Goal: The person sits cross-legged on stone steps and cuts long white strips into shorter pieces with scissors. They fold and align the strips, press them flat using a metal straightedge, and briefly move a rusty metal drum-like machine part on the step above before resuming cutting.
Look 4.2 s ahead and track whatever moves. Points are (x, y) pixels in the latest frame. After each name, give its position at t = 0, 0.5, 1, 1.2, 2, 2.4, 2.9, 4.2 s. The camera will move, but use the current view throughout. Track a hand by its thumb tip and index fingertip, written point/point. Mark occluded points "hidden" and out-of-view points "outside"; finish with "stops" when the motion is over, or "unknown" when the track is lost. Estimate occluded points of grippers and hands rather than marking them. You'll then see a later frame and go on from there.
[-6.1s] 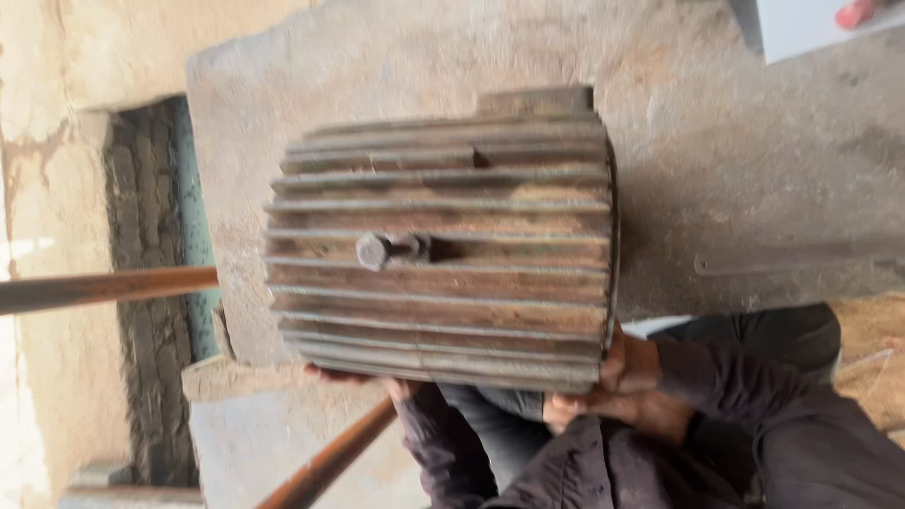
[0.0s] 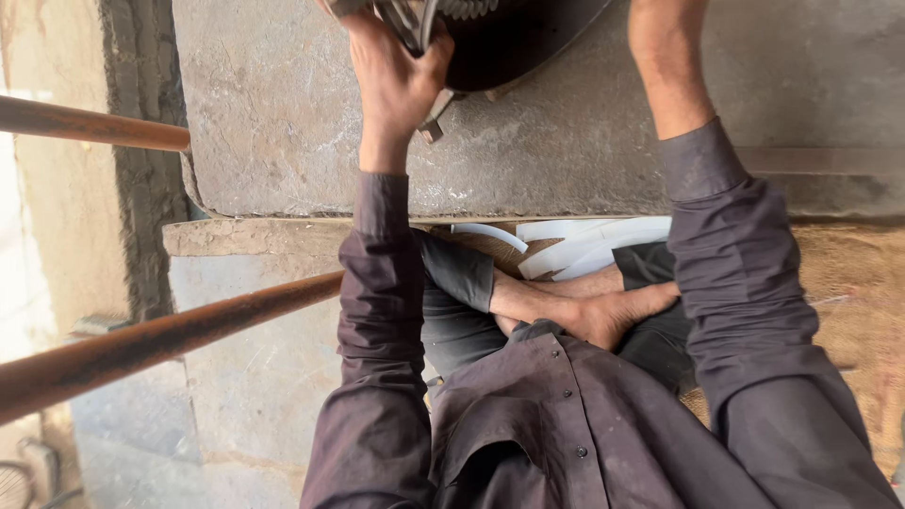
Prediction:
rusty finned motor housing: (474, 25) (442, 53) stops
short white strip: (491, 232) (491, 232) (491, 232) (491, 232) (562, 273) (595, 239) (605, 311) (761, 205)
left hand: (452, 10)/outside (399, 172)/(343, 142) (453, 343)/(427, 325) (491, 336)/(487, 314) (510, 264)/(515, 241) (553, 285)/(557, 275) (568, 293)/(571, 281) (702, 504)/(754, 487)

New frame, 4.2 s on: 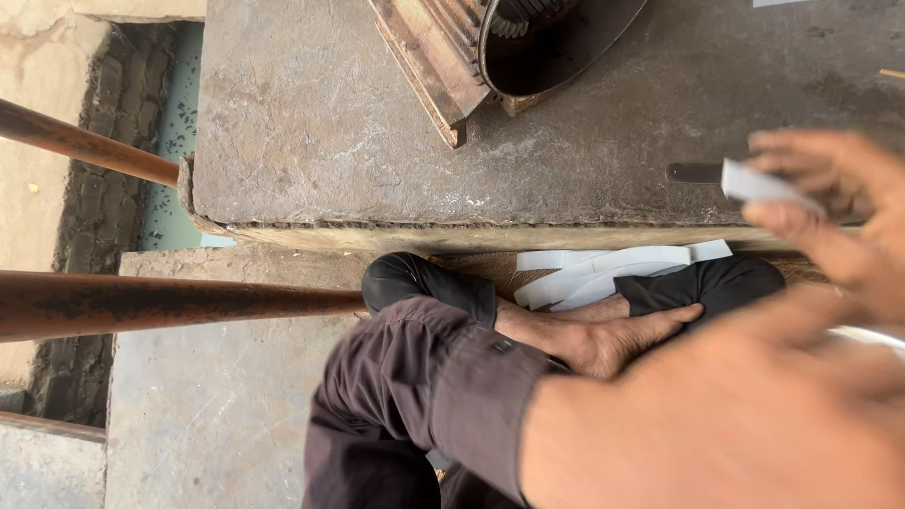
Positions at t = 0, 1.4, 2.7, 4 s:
short white strip: (768, 187) (586, 317) (583, 271) (610, 265)
left hand: (788, 436)/(837, 408) (516, 217)/(574, 135) (532, 278)/(535, 219) (579, 269)/(592, 244)
right hand: (744, 214)/(757, 140) (558, 380)/(544, 330) (560, 292)/(562, 247) (590, 268)/(610, 237)

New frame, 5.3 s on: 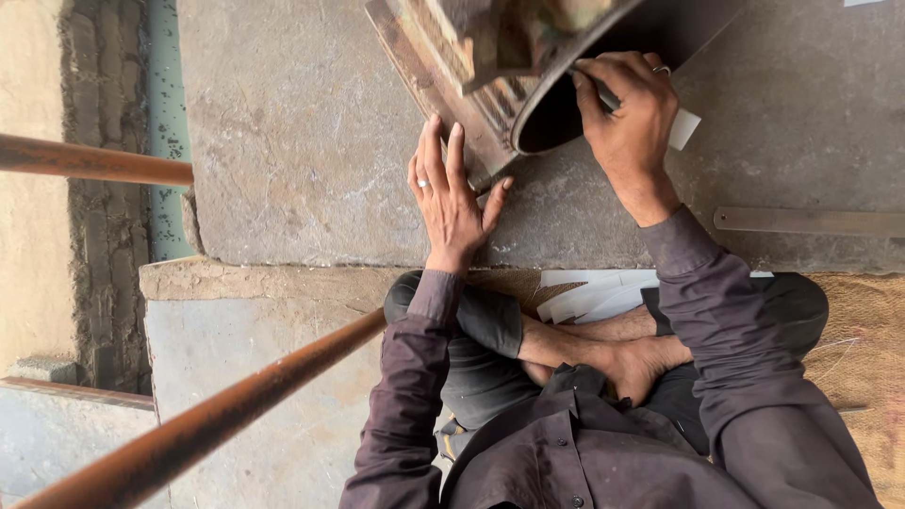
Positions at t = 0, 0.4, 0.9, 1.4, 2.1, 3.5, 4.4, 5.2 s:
short white strip: (676, 124) (681, 133) (647, 169) (597, 99) (596, 102) hidden hidden hidden
left hand: (509, 175)/(452, 127) (507, 180)/(453, 135) (509, 180)/(455, 134) (507, 178)/(455, 132) (505, 179)/(456, 133) (502, 181)/(453, 137) (483, 224)/(471, 199) (488, 216)/(475, 189)
right hand: (588, 74)/(587, 66) (579, 65)/(593, 54) (582, 91)/(589, 67) (595, 103)/(617, 59) (577, 98)/(604, 77) (588, 88)/(589, 81) (596, 99)/(609, 90) (590, 111)/(609, 79)

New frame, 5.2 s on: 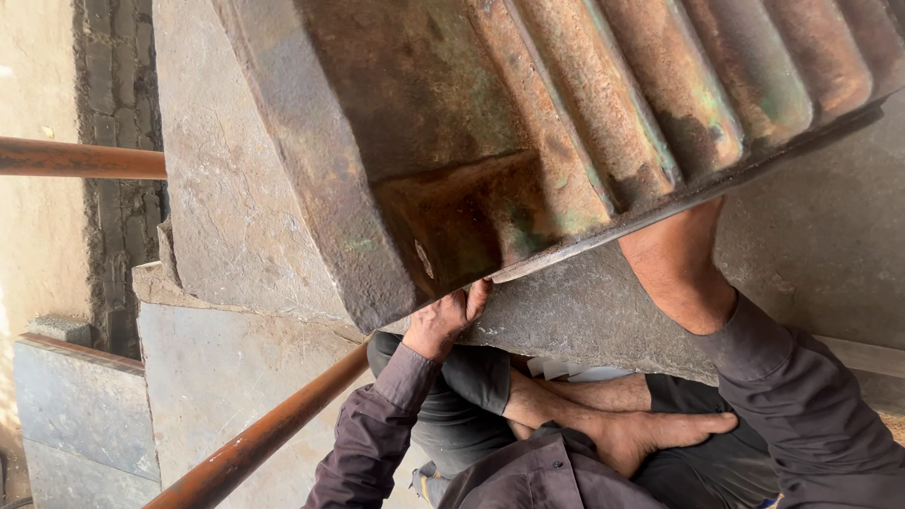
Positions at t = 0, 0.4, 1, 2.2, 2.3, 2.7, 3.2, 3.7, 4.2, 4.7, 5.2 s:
left hand: (485, 272)/(472, 243) (482, 275)/(470, 251) (481, 272)/(446, 246) (490, 256)/(440, 218) (490, 252)/(439, 208) (492, 246)/(423, 220) (499, 417)/(460, 384) (511, 404)/(496, 370) (503, 384)/(502, 360) (574, 365)/(568, 342) outside/(814, 456)
right hand: (606, 186)/(632, 152) (607, 182)/(613, 162) (631, 191)/(633, 167) (613, 150)/(629, 158) (619, 203)/(639, 196) (592, 384)/(593, 354) (541, 364)/(531, 348) (564, 373)/(565, 366) (603, 391)/(612, 368) outside/(836, 427) outside

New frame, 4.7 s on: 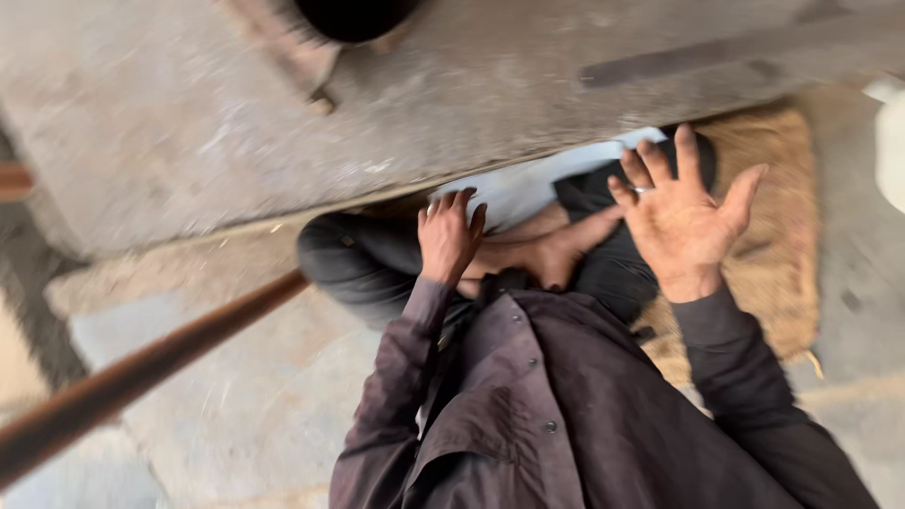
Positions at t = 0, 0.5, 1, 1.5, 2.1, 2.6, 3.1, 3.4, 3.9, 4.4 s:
white strip: hidden hidden hidden hidden hidden hidden (467, 220) (493, 186) (475, 172) (412, 187)
curved white strip: hidden hidden hidden hidden hidden hidden (469, 221) (494, 186) (494, 174) (501, 195)
left hand: (483, 208)/(473, 191) (662, 235)/(660, 169) (516, 122)/(597, 87) (363, 203)/(473, 149) (299, 466)/(211, 490) outside (435, 293)/(395, 275) (479, 240)/(482, 225) (466, 201)/(464, 196) (426, 217)/(409, 180)
right hand: (758, 162)/(674, 144) (864, 204)/(786, 64) (683, 86)/outside (682, 59)/(690, 28) (489, 196)/(491, 189) (493, 196)/(484, 179) (494, 196)/(496, 187) (511, 188)/(516, 166) outside (836, 48)/outside

